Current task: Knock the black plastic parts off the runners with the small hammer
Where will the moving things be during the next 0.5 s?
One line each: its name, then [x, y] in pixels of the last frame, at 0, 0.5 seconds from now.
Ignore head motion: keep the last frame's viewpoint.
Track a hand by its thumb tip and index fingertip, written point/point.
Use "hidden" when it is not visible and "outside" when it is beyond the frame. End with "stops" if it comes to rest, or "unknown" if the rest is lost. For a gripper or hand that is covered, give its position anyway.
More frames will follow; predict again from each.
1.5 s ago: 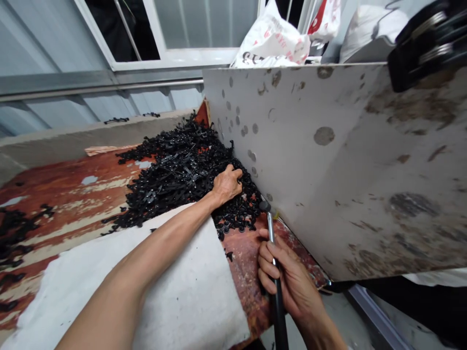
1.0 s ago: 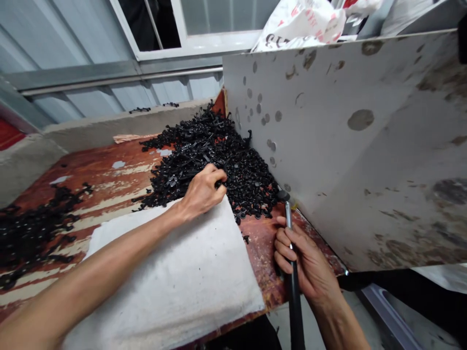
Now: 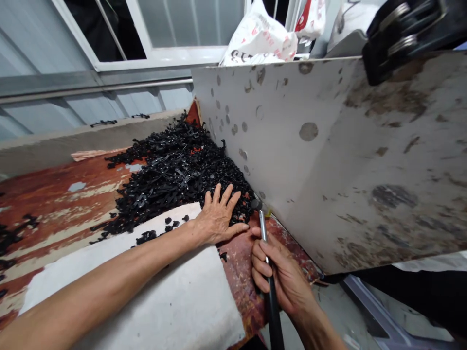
small hammer with black handle: [268, 270] [275, 251]
left hand: [247, 224]/[240, 193] [241, 185]/[236, 175]
right hand: [259, 240]/[255, 232] [269, 239]/[262, 228]

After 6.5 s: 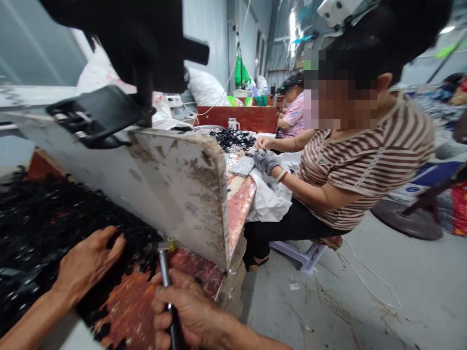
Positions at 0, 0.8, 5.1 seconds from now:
small hammer with black handle: [171, 303] outside [168, 289]
left hand: [123, 230]/[122, 238] outside [125, 232]/[130, 234]
right hand: [159, 303]/[159, 275] [132, 321]/[144, 299] [149, 302]/[158, 280]

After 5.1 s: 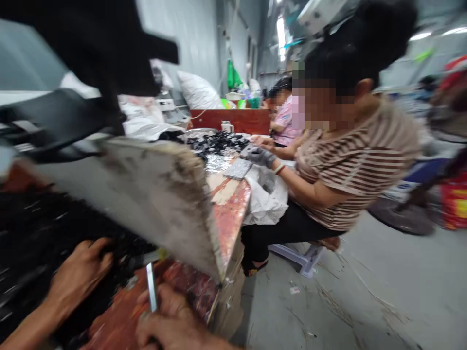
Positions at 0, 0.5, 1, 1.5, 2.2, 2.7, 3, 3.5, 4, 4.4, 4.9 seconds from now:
small hammer with black handle: [155, 311] outside outside outside outside outside outside outside outside outside outside
left hand: [110, 247]/[117, 247] [10, 332]/[45, 308] outside unknown
right hand: [130, 331]/[144, 301] [117, 347]/[134, 315] outside/[121, 333] outside/[118, 340] outside outside outside outside/[134, 312] outside/[130, 332] outside outside

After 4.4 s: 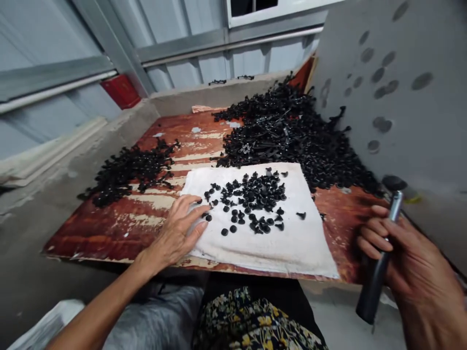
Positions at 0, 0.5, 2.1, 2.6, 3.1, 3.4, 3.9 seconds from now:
small hammer with black handle: [385, 243] [378, 239] [389, 245] [385, 245] [406, 257] [391, 249] [379, 239]
handful of small black plastic parts: [252, 199] [252, 199] hidden [276, 194] [268, 196] [257, 197] [250, 198]
left hand: [202, 220]/[211, 210] [206, 210]/[214, 198] unknown
right hand: [371, 219]/[377, 210] [363, 217]/[369, 208] [404, 201]/[384, 198] [401, 203]/[382, 198] [406, 211]/[402, 210] [389, 220]/[388, 211] [369, 220]/[371, 209]

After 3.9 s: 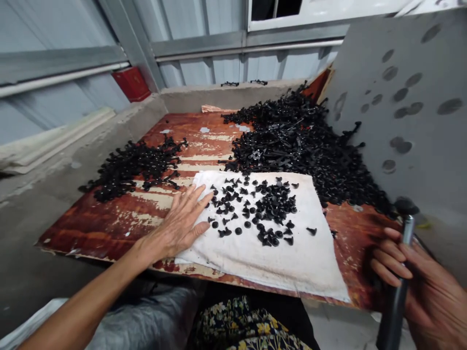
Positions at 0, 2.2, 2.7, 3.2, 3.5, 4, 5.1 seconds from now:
small hammer with black handle: [401, 267] hidden hidden [392, 248] [392, 252] [395, 254] [396, 262]
left hand: [207, 220]/[212, 193] [205, 198]/[207, 202] [206, 193]/[217, 192] [220, 187]/[220, 191] [229, 191]/[230, 190] [251, 241]/[240, 200] [289, 211]/[272, 182]

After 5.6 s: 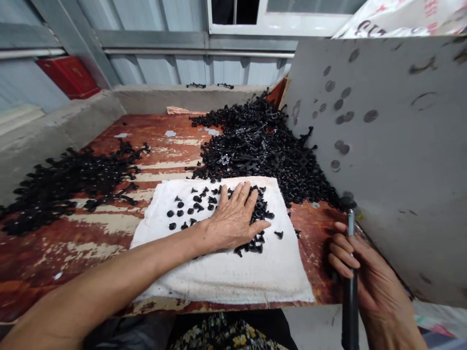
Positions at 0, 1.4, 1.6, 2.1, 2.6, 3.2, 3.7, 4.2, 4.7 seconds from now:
small hammer with black handle: [350, 264] [348, 268] [348, 267] [345, 262] [344, 260] [346, 261] [344, 261] [344, 258] [344, 256]
handful of small black plastic parts: [235, 211] [242, 222] [242, 221] [240, 222] [237, 224] [236, 225] [234, 226] [236, 223] [239, 222]
left hand: [268, 222]/[255, 193] [201, 218]/[204, 220] [206, 210]/[206, 209] [196, 218]/[194, 213] [186, 245]/[194, 245] [186, 249]/[194, 249] [173, 252]/[177, 254] [187, 217]/[193, 222] [190, 209]/[197, 211]
right hand: [344, 233]/[337, 226] [338, 241]/[337, 228] [338, 242]/[337, 230] [332, 239]/[335, 229] [333, 238]/[333, 228] [336, 242]/[337, 230] [333, 241]/[334, 230] [332, 239]/[333, 230] [333, 236]/[334, 228]

